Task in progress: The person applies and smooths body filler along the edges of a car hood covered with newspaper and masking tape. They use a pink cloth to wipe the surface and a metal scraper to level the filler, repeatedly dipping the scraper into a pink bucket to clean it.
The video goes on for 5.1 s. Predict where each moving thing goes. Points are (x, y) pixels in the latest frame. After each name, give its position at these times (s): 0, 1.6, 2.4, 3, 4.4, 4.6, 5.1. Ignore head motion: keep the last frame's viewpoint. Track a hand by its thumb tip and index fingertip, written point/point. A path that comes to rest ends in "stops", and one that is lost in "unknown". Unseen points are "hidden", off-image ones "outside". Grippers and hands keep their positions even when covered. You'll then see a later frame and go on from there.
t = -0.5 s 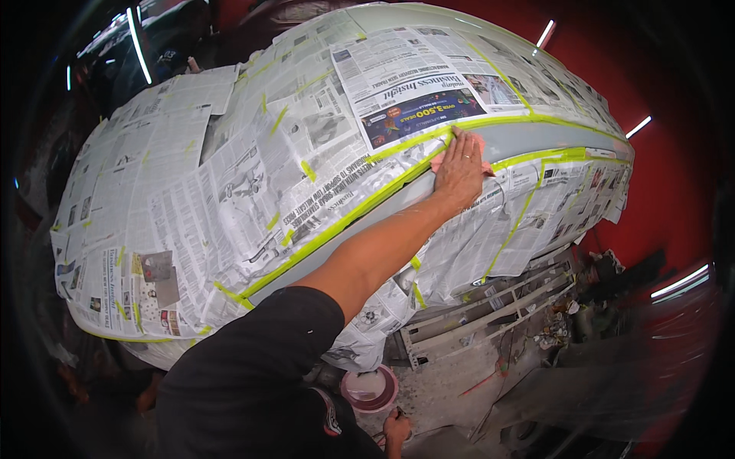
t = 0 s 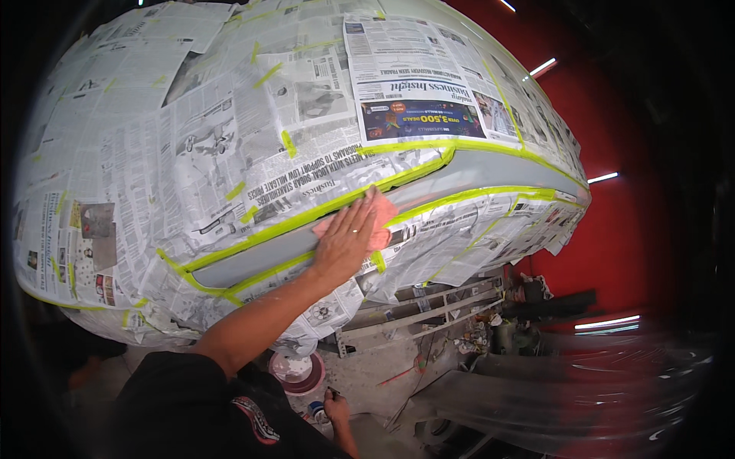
pink cloth: (363, 223) (292, 241) (303, 234) (251, 329) (176, 306) (194, 333) hidden
metal air blow gun: (334, 396) (450, 186) (441, 185) (280, 320) (187, 315) (205, 335) hidden
left hand: (367, 242)/(373, 210) (293, 254)/(294, 224) (320, 252)/(313, 218) (229, 310)/(261, 304) (140, 380)/(154, 385) (151, 386)/(164, 393) (70, 370)/(69, 363)
right hand: (328, 391)/(331, 396) (443, 195)/(459, 175) (433, 190)/(443, 171) (261, 320)/(265, 308) (184, 321)/(184, 310) (197, 341)/(202, 332) (206, 357)/(210, 347)

